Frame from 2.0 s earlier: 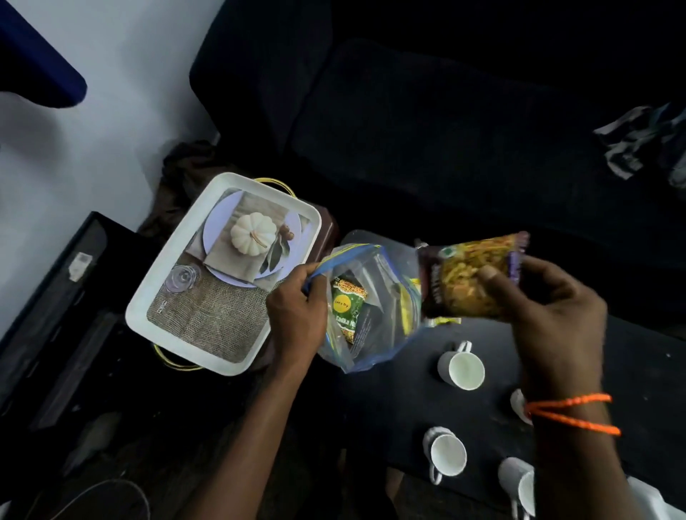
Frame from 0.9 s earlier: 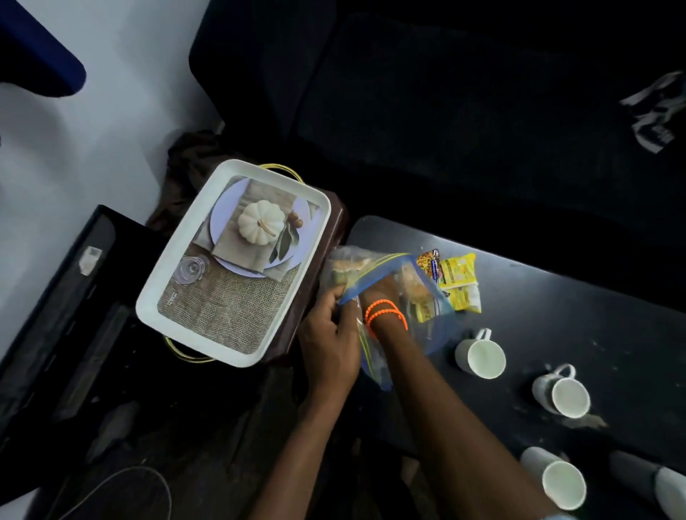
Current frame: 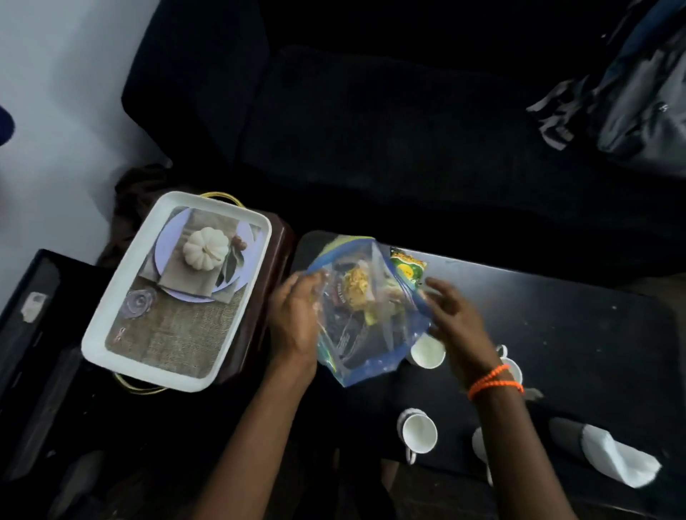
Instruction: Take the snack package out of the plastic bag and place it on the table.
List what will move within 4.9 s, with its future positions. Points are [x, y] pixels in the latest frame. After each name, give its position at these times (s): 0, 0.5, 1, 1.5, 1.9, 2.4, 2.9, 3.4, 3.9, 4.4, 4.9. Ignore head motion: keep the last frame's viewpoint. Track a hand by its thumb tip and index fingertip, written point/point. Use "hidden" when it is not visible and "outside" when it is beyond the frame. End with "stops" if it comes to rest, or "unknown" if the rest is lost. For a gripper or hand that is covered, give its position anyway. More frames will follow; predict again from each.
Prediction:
clear plastic zip bag: [367, 311] [637, 364] outside outside outside outside outside hidden hidden hidden hidden
green snack packet: [405, 272] [405, 272] [405, 272] [405, 272] [405, 272] [405, 272] [405, 272] [405, 272] [416, 275] [522, 299] [529, 304]
left hand: [318, 277]/[331, 272] [650, 306]/[620, 283] outside outside outside outside outside [430, 313]/[434, 305] [415, 274]/[406, 265] [526, 301]/[514, 279] [533, 315]/[531, 282]
right hand: [412, 301]/[426, 280] [603, 351]/[602, 323] outside outside outside outside outside [482, 307]/[480, 300] [419, 276]/[422, 279] [530, 303]/[538, 301] [541, 312]/[548, 298]

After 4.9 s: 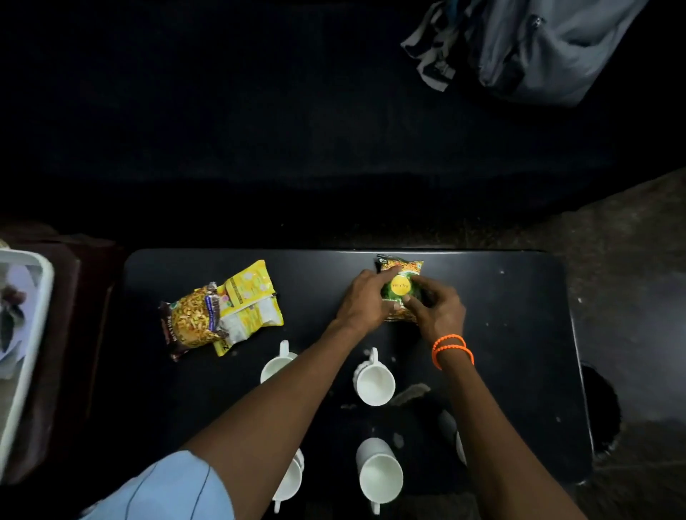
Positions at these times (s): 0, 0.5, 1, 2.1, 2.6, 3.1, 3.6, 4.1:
brown mixture snack packet: [193, 319] [193, 319] [193, 319] [193, 319] [200, 315] [221, 270] [223, 292] [225, 301]
yellow Zoff snack packet: [248, 306] [259, 288] [286, 254] [315, 291] stops
left hand: [398, 305]/[395, 265] [250, 294]/[249, 277] [236, 280]/[241, 275] [299, 302]/[301, 267] [184, 318]/[177, 319] [170, 299]/[176, 294] [207, 291]/[205, 272] [212, 301]/[205, 275]
right hand: [406, 300]/[414, 281] [258, 299]/[268, 289] [298, 278]/[291, 259] [323, 299]/[316, 282] [196, 310]/[227, 304] [217, 289]/[224, 265] [206, 311]/[228, 332] [239, 306]/[233, 277]

